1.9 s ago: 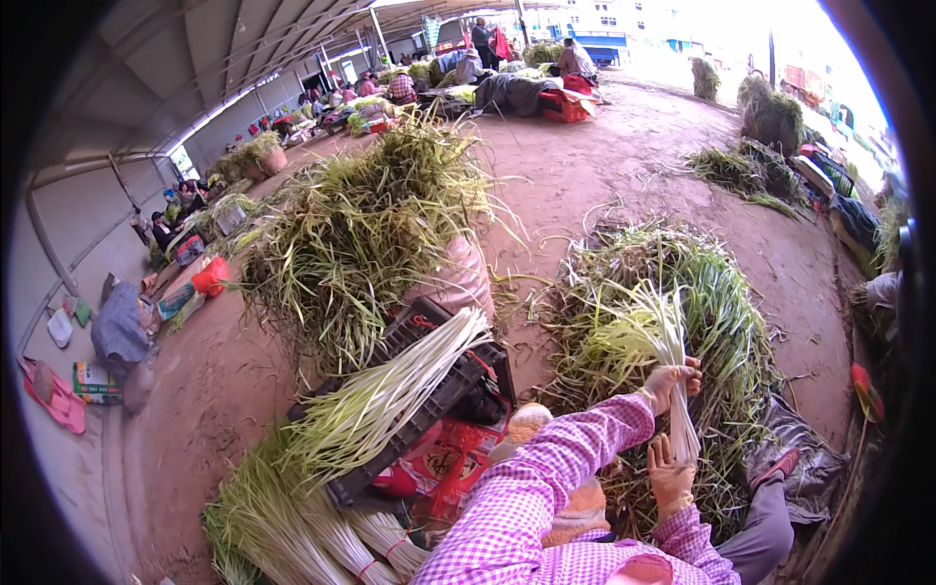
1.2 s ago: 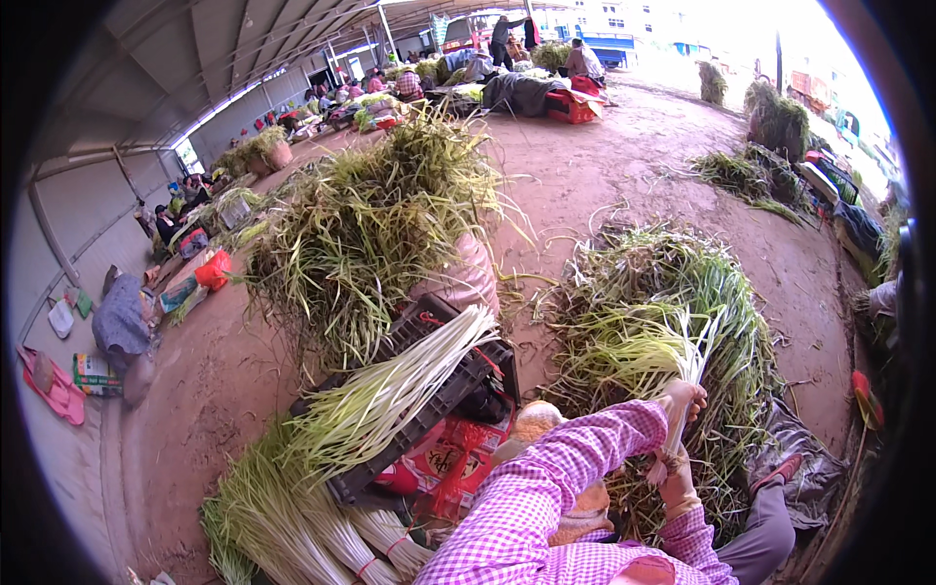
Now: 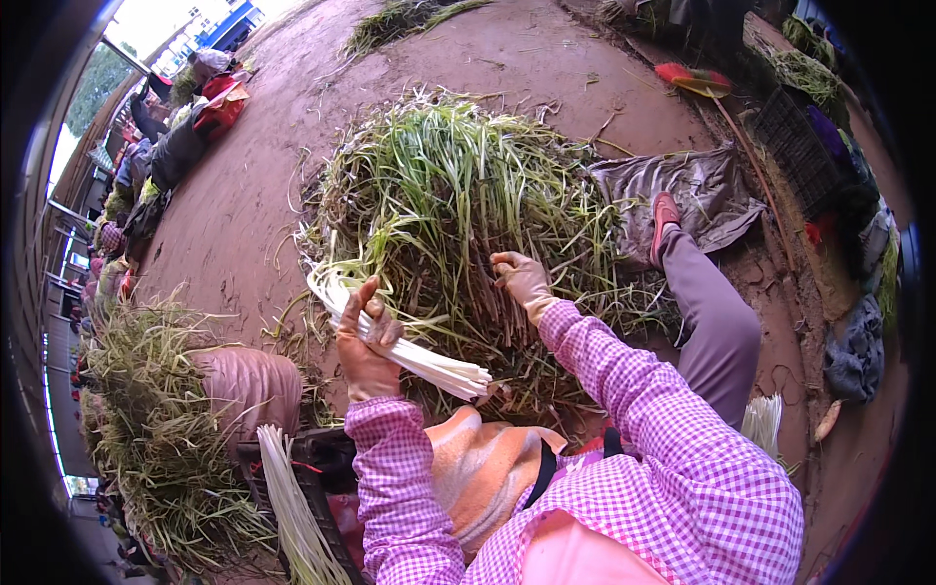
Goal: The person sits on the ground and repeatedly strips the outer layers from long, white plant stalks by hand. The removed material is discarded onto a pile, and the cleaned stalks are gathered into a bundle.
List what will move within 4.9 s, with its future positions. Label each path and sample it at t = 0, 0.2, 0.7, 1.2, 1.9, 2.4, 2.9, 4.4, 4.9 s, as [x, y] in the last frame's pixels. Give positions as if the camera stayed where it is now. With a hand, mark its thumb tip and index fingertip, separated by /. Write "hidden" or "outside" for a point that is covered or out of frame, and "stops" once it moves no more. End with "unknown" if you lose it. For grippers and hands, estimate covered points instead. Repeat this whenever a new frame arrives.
bundle of peeled white stalks: [383, 342] [371, 330] [386, 334] [393, 330] [407, 323] [410, 313] [422, 329] [418, 319] [434, 309]
single leafy stalk: hidden hidden [460, 229] [466, 248] [475, 239] [512, 228] [487, 266] [428, 269] [449, 264]
left hand: [354, 295]/[371, 282] [349, 294]/[362, 281] [371, 294]/[385, 283] [382, 291]/[397, 284] [410, 287]/[422, 285] [418, 281]/[429, 280] [431, 295]/[435, 294] [426, 298]/[431, 292] [450, 290]/[452, 293]
right hand: [497, 266]/[496, 261] [474, 272]/[484, 262] [457, 270]/[463, 255] [492, 300]/[491, 285] [486, 264]/[484, 271] [515, 262]/[514, 261] [491, 307]/[485, 305] [439, 274]/[430, 283] [465, 255]/[462, 262]

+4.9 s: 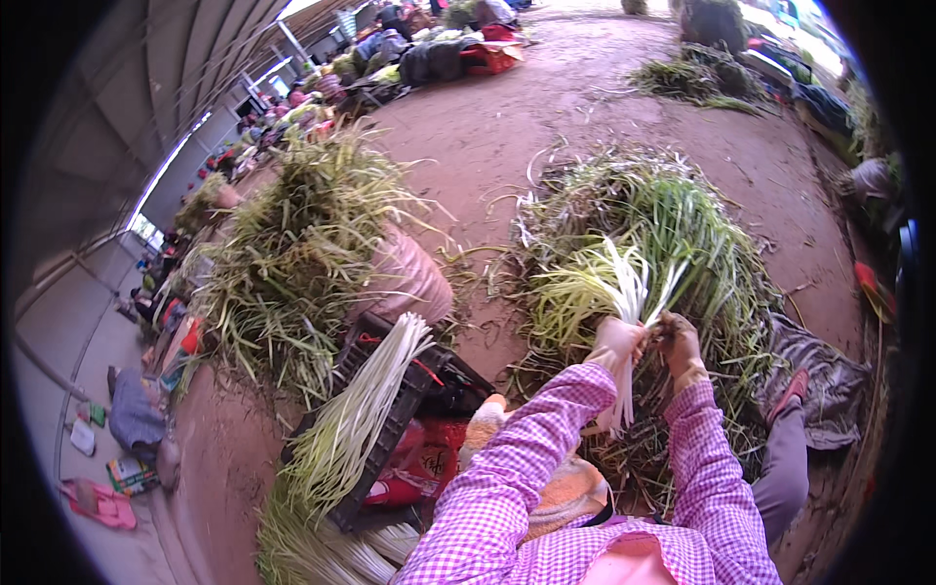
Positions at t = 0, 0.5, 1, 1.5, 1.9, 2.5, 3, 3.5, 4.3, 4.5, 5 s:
bundle of peeled white stalks: [626, 333] [622, 330] [635, 338] [591, 305] [619, 322] [595, 310] [612, 322] [612, 318] [626, 341] [627, 342] [609, 344]
single leafy stalk: [655, 310] [642, 319] [663, 329] [608, 306] [635, 317] [612, 320] [626, 331] [696, 328] [648, 348] [647, 348] [631, 359]
left hand: [647, 329]/[647, 332] [643, 320]/[644, 324] [662, 341]/[659, 347] [607, 282]/[618, 289] [634, 298]/[640, 308] [612, 290]/[618, 299] [627, 301]/[634, 308] [628, 292]/[637, 302] [655, 324]/[657, 333] [651, 333]/[653, 337] [633, 321]/[639, 325]
right hand: [667, 312]/[660, 316] [650, 374]/[648, 383] [642, 353]/[634, 351] [666, 383]/[665, 389] [649, 373]/[644, 360] [672, 425]/[673, 409] [641, 416]/[635, 414] [683, 397]/[671, 391] [652, 400]/[644, 402] [650, 404]/[642, 409] [659, 402]/[645, 394]

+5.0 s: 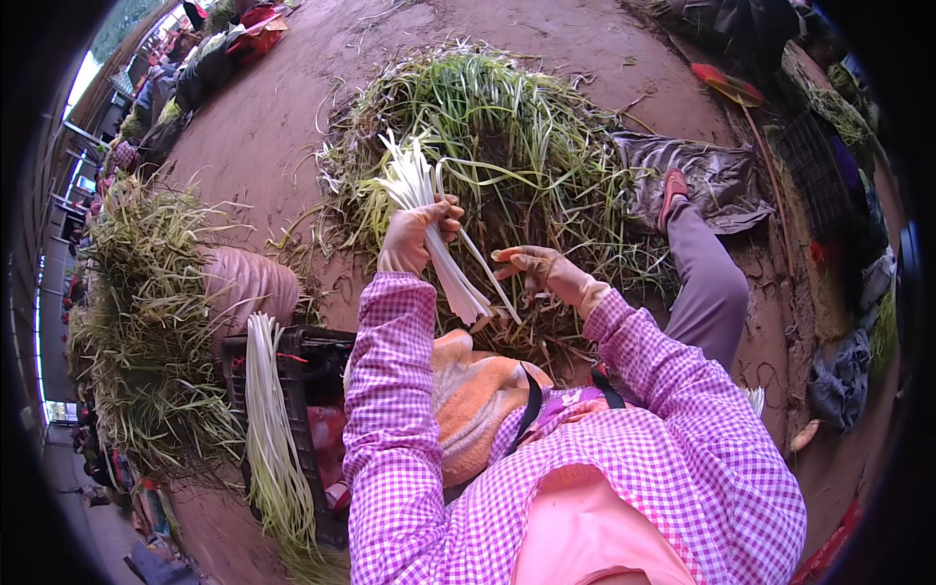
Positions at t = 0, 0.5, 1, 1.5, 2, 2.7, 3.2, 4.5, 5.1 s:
bundle of peeled white stalks: [431, 234] [445, 242] [415, 250] [418, 259] [417, 261] [421, 261] [417, 248] [397, 223] [398, 231]
single leafy stalk: [462, 235] [465, 217] [441, 219] [451, 237] [451, 229] [441, 228] [429, 218] hidden hidden
single leafy stalk: hidden hidden hidden hidden hidden hidden hidden [464, 218] [499, 200]
left hand: [442, 199]/[452, 200] [453, 210]/[468, 209] [434, 225]/[443, 233] [445, 244]/[439, 247] [442, 237]/[443, 245] [439, 229]/[450, 240] [422, 216]/[433, 225] [406, 190]/[411, 175] [410, 197]/[418, 196]
right hand: [518, 261]/[502, 261] [484, 261]/[483, 267] [492, 223]/[480, 223] [474, 208]/[472, 221] [499, 232]/[493, 224] [485, 232]/[470, 240] [483, 315]/[478, 307] [504, 285]/[505, 268] [501, 268]/[497, 262]

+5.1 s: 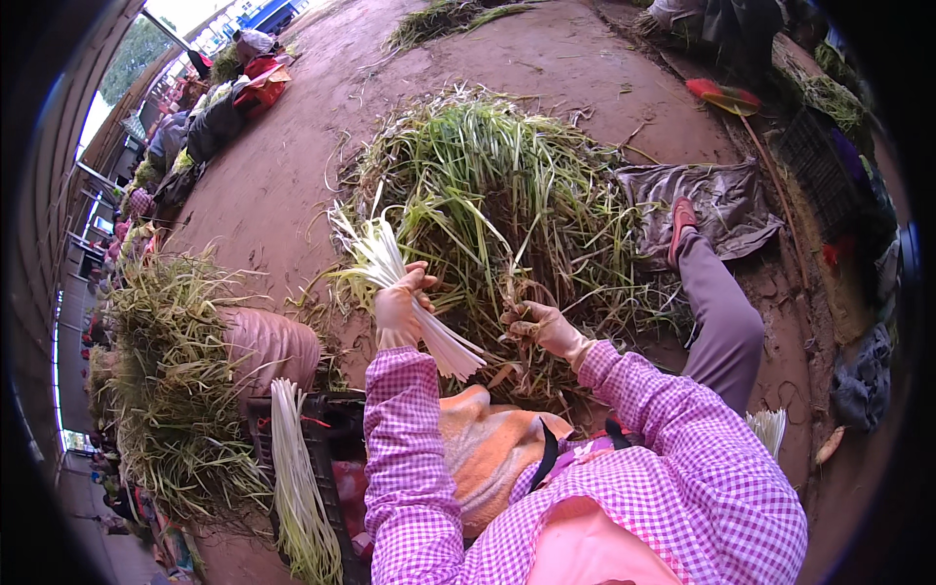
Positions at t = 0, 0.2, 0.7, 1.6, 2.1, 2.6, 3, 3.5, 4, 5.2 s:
bundle of peeled white stalks: [408, 303] [399, 306] [402, 305] [406, 299] [424, 289] [460, 299] [484, 303] [468, 293] [462, 300] [466, 302]
single leafy stalk: [506, 260] [522, 285] [475, 333] [447, 334] hidden hidden hidden hidden hidden hidden
single leafy stalk: hidden hidden hidden [544, 231] [524, 241] [496, 256] [503, 263] [484, 269] [487, 272] [483, 288]
left hand: [417, 269]/[425, 266] [403, 268]/[410, 266] [401, 269]/[411, 265] [408, 265]/[417, 260] [435, 258]/[442, 256] [477, 270]/[477, 266] [507, 281]/[503, 277] [488, 268]/[489, 270] [479, 278]/[480, 267] [482, 281]/[482, 282]
right hand: [513, 328]/[508, 321] [523, 354]/[521, 349] [574, 405]/[573, 399] [550, 248]/[554, 249] [527, 275]/[526, 272] [513, 292]/[506, 297] [514, 290]/[503, 295] [570, 332]/[567, 326] [501, 305]/[496, 306] [527, 352]/[528, 347]

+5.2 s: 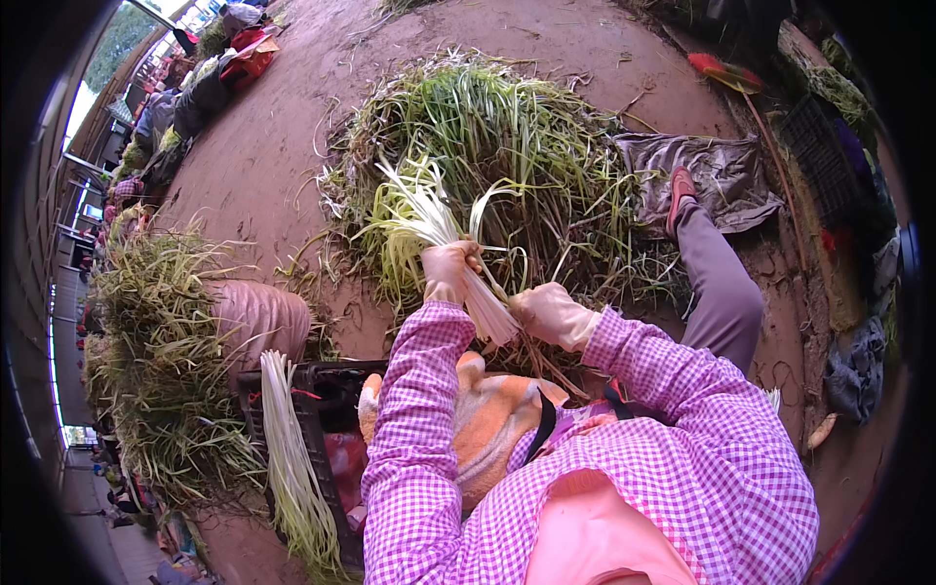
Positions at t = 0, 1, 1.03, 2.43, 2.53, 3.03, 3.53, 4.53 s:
bundle of peeled white stalks: [459, 266] [420, 260] [420, 261] [467, 287] [463, 290] [428, 285] [404, 280] [435, 273]
single leafy stalk: [477, 252] [445, 240] [448, 243] [498, 244] [494, 249] [468, 259] [441, 257] [466, 261]
left hand: [476, 244]/[476, 245] [430, 226]/[433, 221] [436, 228]/[438, 222] [489, 262]/[486, 264] [486, 265]/[485, 268] [456, 266]/[455, 268] [428, 261]/[432, 265] [432, 241]/[443, 242]
right hand: [523, 318]/[524, 313] [573, 324]/[571, 315] [558, 308]/[557, 297] [499, 248]/[495, 253] [502, 246]/[496, 251] [553, 212]/[544, 213] [597, 176]/[585, 180] [510, 334]/[504, 322]

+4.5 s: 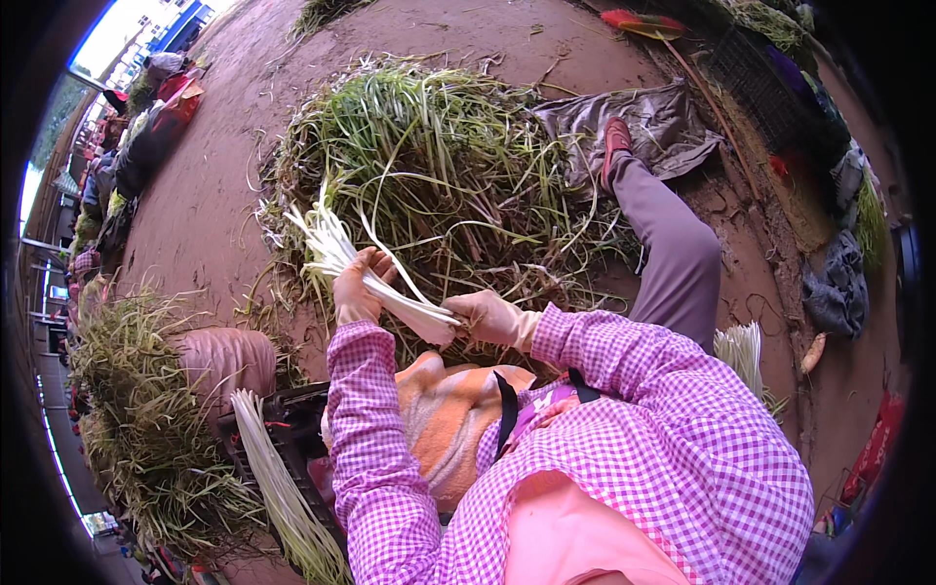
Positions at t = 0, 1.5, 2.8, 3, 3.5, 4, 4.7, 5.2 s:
bundle of peeled white stalks: [370, 282] [315, 269] [387, 264] [388, 265] [392, 267] [397, 265] [295, 258] [326, 267]
single leafy stalk: hidden [431, 174] [406, 222] [395, 227] [397, 230] [404, 239] [352, 237] [358, 244]
left hand: [360, 251]/[371, 250] [296, 241]/[294, 213] [405, 230]/[396, 222] [407, 232]/[411, 236] [412, 244]/[412, 250] [410, 246]/[413, 251] [296, 218]/[297, 215] [326, 228]/[332, 229]
right hand: [453, 326]/[445, 315] [447, 211]/[445, 204] [432, 259]/[432, 262] [431, 257]/[429, 264] [429, 243]/[423, 252] [443, 263]/[452, 263] [513, 293]/[513, 286] [451, 276]/[435, 254]

